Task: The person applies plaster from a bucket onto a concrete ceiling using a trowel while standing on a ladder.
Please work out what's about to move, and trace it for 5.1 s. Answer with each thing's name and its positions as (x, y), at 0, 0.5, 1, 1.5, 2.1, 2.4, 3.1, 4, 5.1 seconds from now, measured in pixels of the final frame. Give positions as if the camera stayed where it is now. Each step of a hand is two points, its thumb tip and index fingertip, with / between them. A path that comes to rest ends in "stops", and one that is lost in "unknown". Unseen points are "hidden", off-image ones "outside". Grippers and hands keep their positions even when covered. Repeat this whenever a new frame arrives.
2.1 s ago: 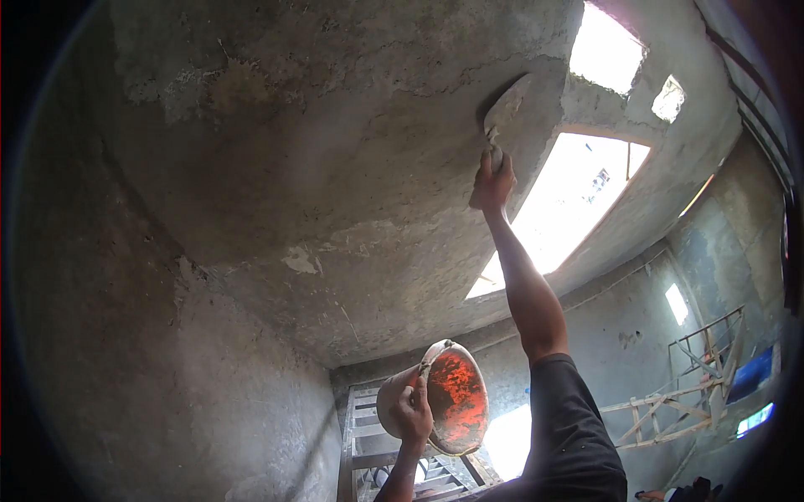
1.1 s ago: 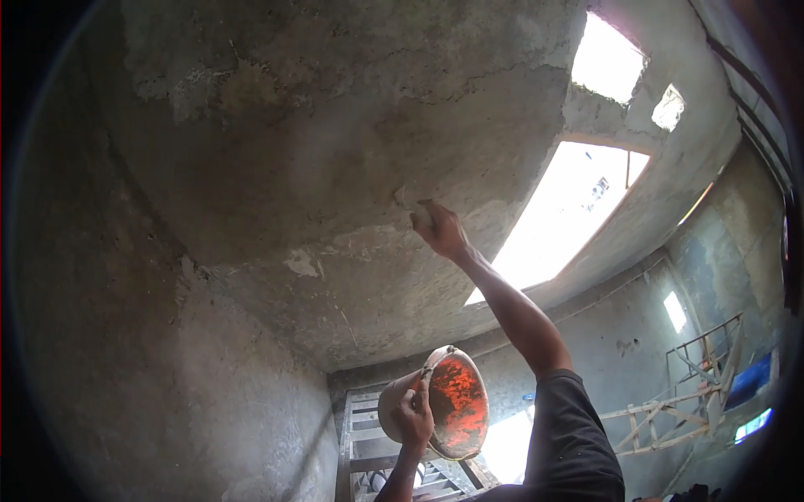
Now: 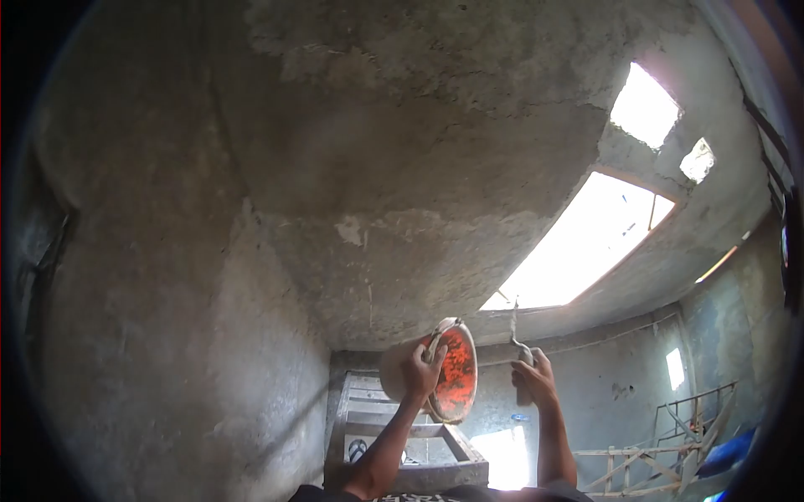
orange plaster bucket: (440, 370) (434, 405) (416, 450) (437, 444) (438, 454) (465, 462) (456, 461) (451, 457) (463, 465)
pointed metal trowel: (515, 329) (455, 425) (417, 414) (414, 438) (439, 415) (446, 431) (425, 434) (442, 453) (429, 453)
left hand: (446, 346)/(430, 358) (420, 381)/(396, 395) (382, 438)/(355, 449) (363, 432)/(353, 442) (381, 441)/(361, 451) (421, 439)/(402, 448) (417, 427)/(409, 429) (398, 410)/(403, 415) (452, 451)/(415, 458)
right hand: (515, 361)/(522, 357) (478, 458)/(492, 439) (443, 441)/(449, 424) (444, 466)/(451, 449) (454, 453)/(456, 452) (461, 465)/(465, 456) (442, 470)/(449, 458) (483, 475)/(484, 452) (458, 479)/(457, 464)

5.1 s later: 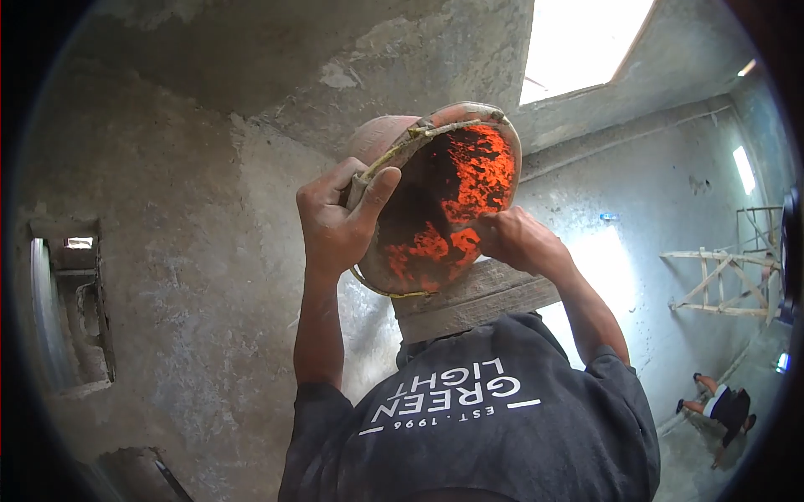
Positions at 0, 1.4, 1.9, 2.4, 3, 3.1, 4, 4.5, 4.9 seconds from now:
orange plaster bucket: (430, 195) (443, 187) (417, 149) (440, 144) (433, 132) (430, 133) stops
pointed metal trowel: (440, 220) (431, 206) (482, 178) (442, 5) outside outside outside outside outside
left hand: (393, 171)/(371, 199) (302, 197)/(330, 176) (332, 153)/(354, 172) (396, 134)/(403, 151) (408, 126)/(415, 142) (405, 124)/(413, 142) (409, 125)/(414, 147) stops
right hand: (484, 247)/(481, 229) (469, 251)/(456, 244) (525, 248)/(510, 232) (455, 48)/(460, 33) outside (402, 3)/outside outside outside (386, 5)/outside

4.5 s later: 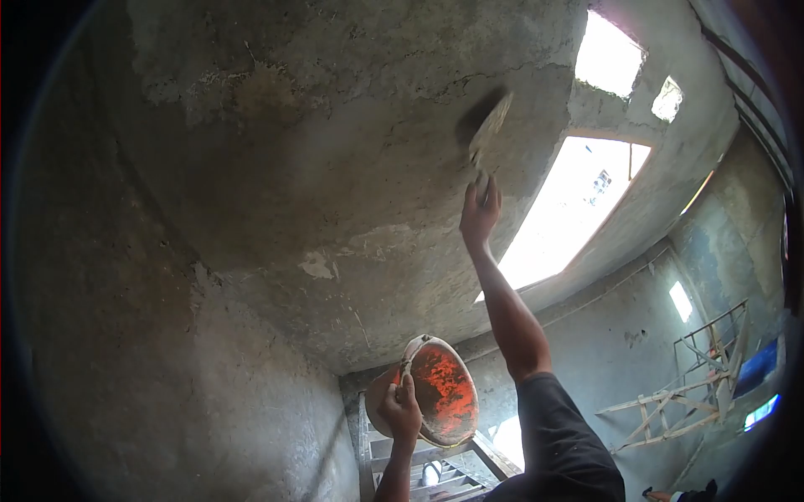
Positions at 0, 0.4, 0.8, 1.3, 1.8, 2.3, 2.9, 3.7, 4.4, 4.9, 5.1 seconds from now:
orange plaster bucket: (427, 392) (427, 392) (428, 393) (425, 393) (421, 393) (421, 394) (424, 408) (448, 464) (483, 471) (496, 469) (495, 472)
pointed metal trowel: (484, 143) (394, 176) (481, 127) (482, 130) (405, 154) (432, 206) (485, 424) (427, 458) (445, 471) (470, 449) (469, 457)
left hand: (409, 377)/(407, 397) (407, 378)/(406, 399) (408, 377)/(407, 397) (409, 378)/(407, 398) (408, 378)/(405, 401) (407, 377)/(404, 397) (404, 392)/(389, 396) (381, 479)/(372, 482) (412, 478)/(401, 483) (426, 484)/(418, 467) (430, 483)/(423, 468)
right hand: (471, 186)/(490, 175) (417, 223)/(423, 198) (470, 169)/(490, 154) (469, 171)/(486, 157) (413, 208)/(422, 184) (443, 247)/(449, 227) (515, 447)/(518, 429) (464, 477)/(464, 459) (488, 482)/(481, 465) (499, 477)/(490, 458) (496, 482)/(493, 461)

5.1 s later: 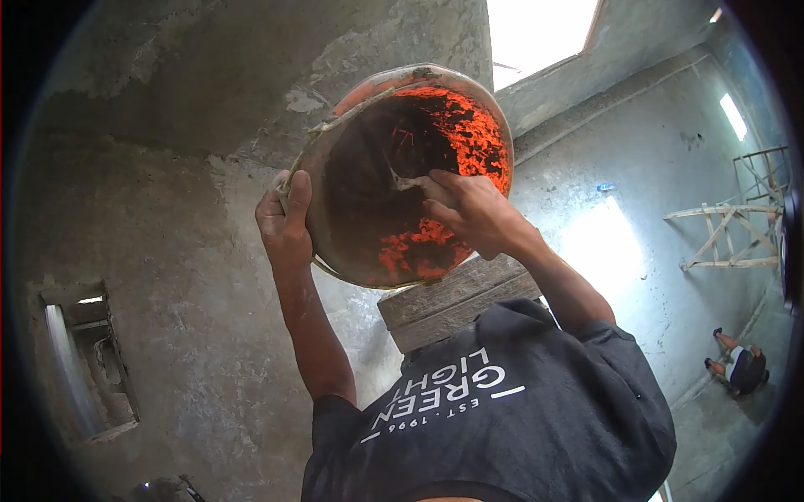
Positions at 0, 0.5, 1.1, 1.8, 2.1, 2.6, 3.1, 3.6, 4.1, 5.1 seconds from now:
orange plaster bucket: (402, 176) (396, 173) (400, 182) (394, 186) (390, 186) (404, 189) (414, 186) (424, 177) (427, 184) (392, 145)
pointed metal trowel: (392, 173) (376, 179) (425, 211) (433, 168) (418, 201) (447, 197) (468, 190) (427, 204) (409, 190) outside
left hand: (295, 173)/(310, 172) (292, 181)/(304, 171) (299, 182)/(309, 180) (317, 175)/(322, 206) (309, 175)/(315, 204) (336, 175)/(331, 198) (384, 179)/(367, 206) (359, 184)/(353, 216) (343, 190)/(349, 205) (362, 145)/(367, 156)
right hand: (434, 204)/(437, 185) (401, 217)/(413, 207) (476, 212)/(467, 205) (479, 192)/(474, 160) (475, 225)/(462, 191) (498, 220)/(489, 199) (507, 218)/(506, 204) (460, 229)/(458, 246) (442, 216)/(441, 229) (358, 9)/(362, 5)

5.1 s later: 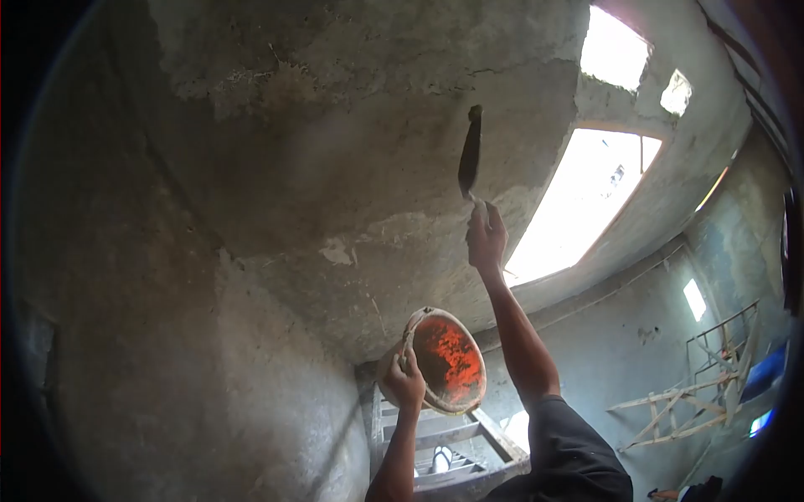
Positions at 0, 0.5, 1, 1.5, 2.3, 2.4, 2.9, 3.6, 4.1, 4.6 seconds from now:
pointed metal trowel: (470, 174) (407, 169) (430, 138) (466, 128) (413, 147) (380, 178) (459, 139) (424, 132) (446, 118) (410, 162)
right hand: (473, 215)/(473, 208) (422, 211)/(433, 194) (434, 182)/(448, 167) (457, 168)/(473, 156) (421, 191)/(431, 174) (405, 214)/(412, 195) (455, 179)/(469, 169) (428, 178)/(443, 161) (445, 160)/(460, 147) (424, 212)/(433, 193)

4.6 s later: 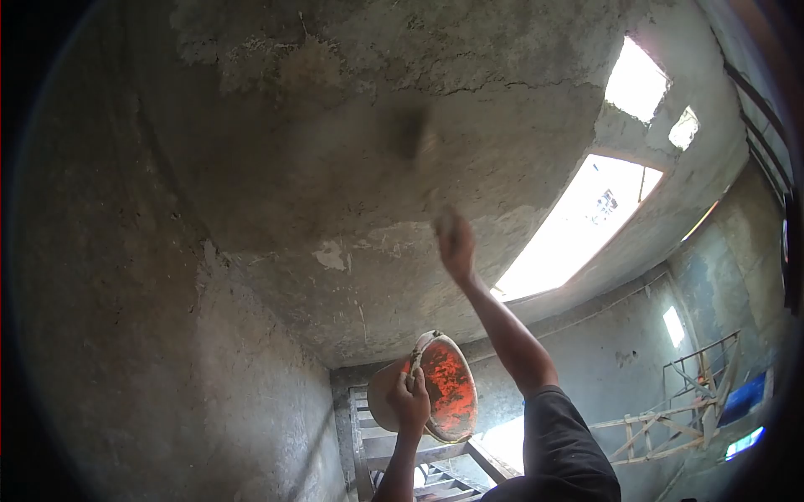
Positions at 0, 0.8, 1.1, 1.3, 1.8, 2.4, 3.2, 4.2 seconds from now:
pointed metal trowel: (430, 169) (436, 140) (483, 152) (378, 178) (433, 163) (444, 158) (400, 198) (449, 171)
right hand: (439, 225)/(451, 206) (436, 188)/(453, 171) (470, 187)/(483, 181) (395, 223)/(403, 203) (429, 207)/(442, 193) (440, 203)/(453, 191) (404, 237)/(412, 222) (442, 209)/(454, 200)

